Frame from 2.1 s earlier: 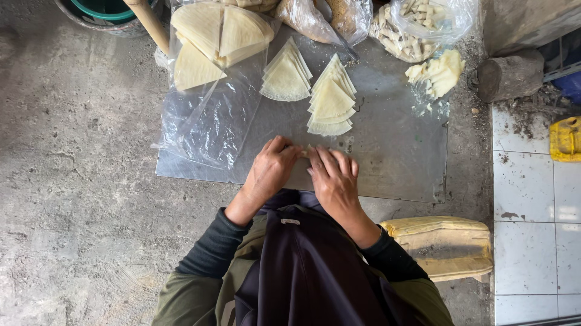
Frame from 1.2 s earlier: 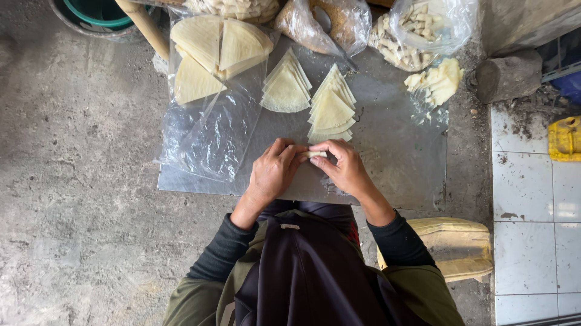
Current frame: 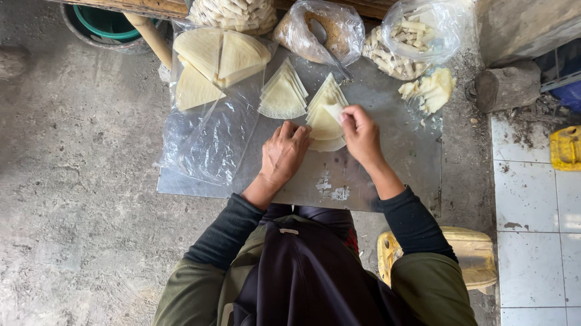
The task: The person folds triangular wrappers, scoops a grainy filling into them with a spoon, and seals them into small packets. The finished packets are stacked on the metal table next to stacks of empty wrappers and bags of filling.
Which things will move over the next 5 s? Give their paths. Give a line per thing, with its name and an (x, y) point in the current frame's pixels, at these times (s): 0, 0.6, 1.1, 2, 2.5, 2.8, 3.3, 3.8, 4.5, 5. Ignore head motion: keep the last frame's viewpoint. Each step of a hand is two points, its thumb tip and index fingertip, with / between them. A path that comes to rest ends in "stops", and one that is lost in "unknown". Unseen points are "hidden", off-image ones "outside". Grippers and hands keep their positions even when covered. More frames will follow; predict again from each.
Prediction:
metal spoon: (330, 53) (330, 53) (330, 53) (330, 53) (326, 25) (328, 31) (353, 25) (362, 113) (353, 134) (358, 123)
triangular pastry wrapper: (333, 113) (343, 95) (357, 58) (312, 144) (312, 141) (315, 141) (320, 141) (326, 138) stops
left hand: (309, 141)/(307, 130) (306, 134)/(309, 127) (308, 121)/(308, 112) (296, 153)/(293, 148) (297, 149)/(295, 145) (300, 148)/(296, 145) (304, 145)/(300, 140) (308, 142)/(304, 138) stops
right hand: (341, 116)/(343, 114) (357, 89)/(356, 89) (367, 60)/(364, 58) (340, 81)/(353, 58) (347, 37)/(344, 30) (346, 44)/(341, 39) (382, 41)/(376, 36) (402, 127)/(392, 121) (381, 154)/(372, 148) (397, 130)/(389, 127)

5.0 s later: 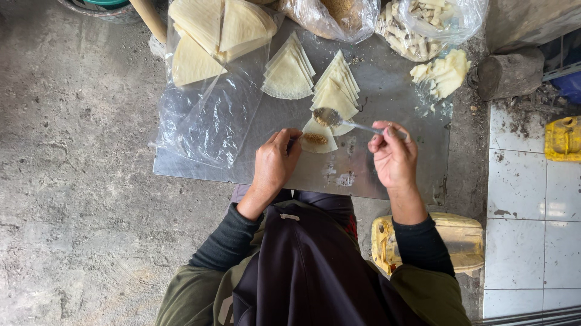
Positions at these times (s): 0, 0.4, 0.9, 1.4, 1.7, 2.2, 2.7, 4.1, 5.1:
metal spoon: (350, 124) (371, 15) (346, 8) stops
triangular pastry wrapper: (318, 137) (320, 133) (322, 130) (318, 129) (317, 126) (315, 124) (317, 121) (315, 147) (314, 141)
left hand: (297, 141)/(297, 132) (300, 135)/(298, 130) (304, 137)/(306, 128) (305, 136)/(307, 126) (307, 136)/(308, 125) (305, 141)/(310, 131) (307, 141)/(313, 131) (306, 153)/(304, 147) (310, 144)/(305, 138)
right hand: (391, 130)/(383, 126) (390, 26)/(383, 17) (354, 135)/(355, 126) (335, 143)/(332, 133) (324, 140)/(325, 132) (320, 152)/(317, 142) (319, 144)/(320, 131) (315, 156)/(319, 146) (318, 147)/(321, 136)

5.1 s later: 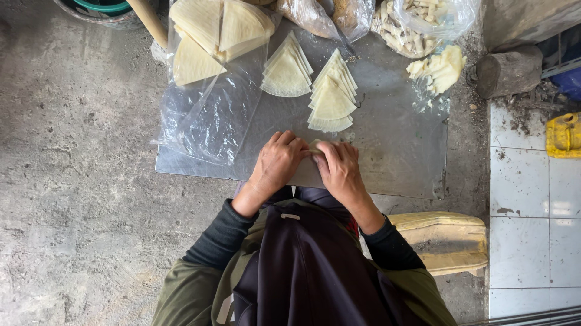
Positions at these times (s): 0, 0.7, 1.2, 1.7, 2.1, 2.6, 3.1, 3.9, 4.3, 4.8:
metal spoon: (339, 31) (339, 31) (339, 31) (339, 31) (339, 31) (339, 31) (339, 31) (339, 31) (338, 17) (343, 13)
triangular pastry wrapper: (311, 150) (313, 142) (311, 143) (314, 135) hidden hidden hidden hidden hidden hidden
triangular pastry wrapper: hidden hidden hidden hidden (330, 100) (323, 94) (367, 67) (309, 117) stops
left hand: (308, 153)/(303, 148) (305, 145)/(306, 140) (301, 149)/(307, 136) (304, 139)/(309, 126) (314, 121)/(305, 111) (310, 121)/(306, 109) (310, 122)/(309, 113) (298, 120)/(294, 111) (298, 125)/(290, 107) (299, 121)/(292, 112)
right hand: (316, 156)/(318, 145) (321, 148)/(320, 141) (313, 156)/(318, 130) (319, 141)/(320, 134) (433, 11)/outside (325, 113)/(326, 107) (384, 58)/(382, 62) (341, 81)/(351, 69) (344, 25)/(350, 15) (358, 23)/(353, 17)

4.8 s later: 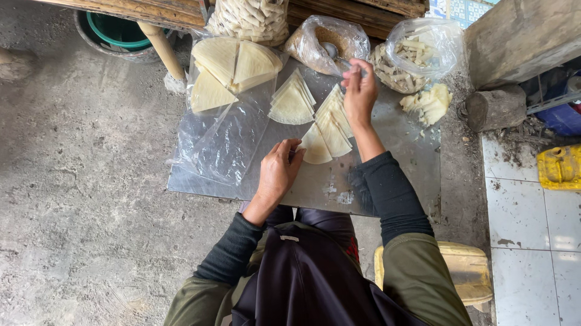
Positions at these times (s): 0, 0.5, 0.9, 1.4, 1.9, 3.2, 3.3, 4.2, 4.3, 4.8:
metal spoon: (343, 61) (357, 63) (343, 136) (340, 148) (345, 138) (344, 69) stops
left hand: (303, 150)/(297, 141) (300, 149)/(295, 141) (298, 147)/(295, 141) (296, 148)/(295, 142) (298, 149)/(297, 142) (305, 154)/(305, 146) (306, 154)/(306, 147) (311, 154)/(310, 146) (311, 155)/(312, 148) (314, 162)/(318, 151)
right hand: (355, 67)/(351, 62) (386, 73)/(380, 69) (378, 141)/(370, 137) (369, 162)/(362, 155) (379, 139)/(374, 138) (331, 162)/(341, 149) (331, 162)/(338, 154) (324, 161)/(324, 153) (323, 160)/(324, 151) (322, 164)/(320, 157)

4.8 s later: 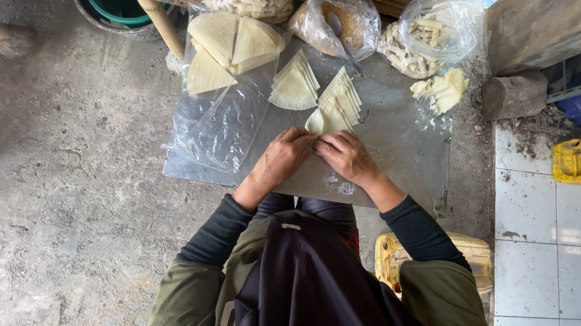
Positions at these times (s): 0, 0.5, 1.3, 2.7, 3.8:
triangular pastry wrapper: (315, 128) (313, 129) (309, 151) stops
left hand: (310, 150)/(313, 138) (305, 154)/(309, 140) (304, 152)/(300, 144) (304, 150)/(299, 147) (297, 157)/(304, 143)
right hand: (318, 152)/(316, 144) (319, 147)/(316, 141) (309, 164)/(311, 159) (310, 157)/(315, 148) (309, 165)/(315, 141)

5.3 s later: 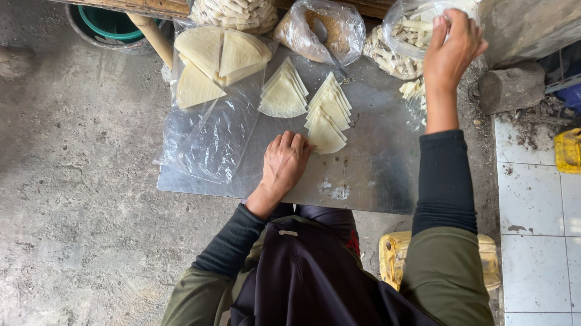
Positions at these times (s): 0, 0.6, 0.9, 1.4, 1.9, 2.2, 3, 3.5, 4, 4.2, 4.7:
metal spoon: (330, 53) (330, 53) (332, 52) (338, 44) (353, 40) (358, 97) (343, 144) (355, 37) (332, 50) stops
left hand: (312, 147)/(301, 144) (304, 144)/(300, 138) (305, 148)/(302, 139) (308, 144)/(306, 139) (306, 142)/(303, 137) (306, 140)/(301, 137) (302, 142)/(301, 136) (303, 138)/(301, 132) (306, 142)/(306, 132) (307, 142)/(305, 133) (311, 144)/(311, 133)
right hand: (439, 16)/(446, 11) (318, 143)/(321, 129) (332, 77)/(350, 58) (349, 47)/(346, 40) (388, 50)/(383, 47) (396, 107)/(392, 102) (372, 161)/(366, 155) (372, 47)/(372, 33) (342, 152)/(344, 141) (337, 150)/(334, 145) (331, 145)/(326, 136)

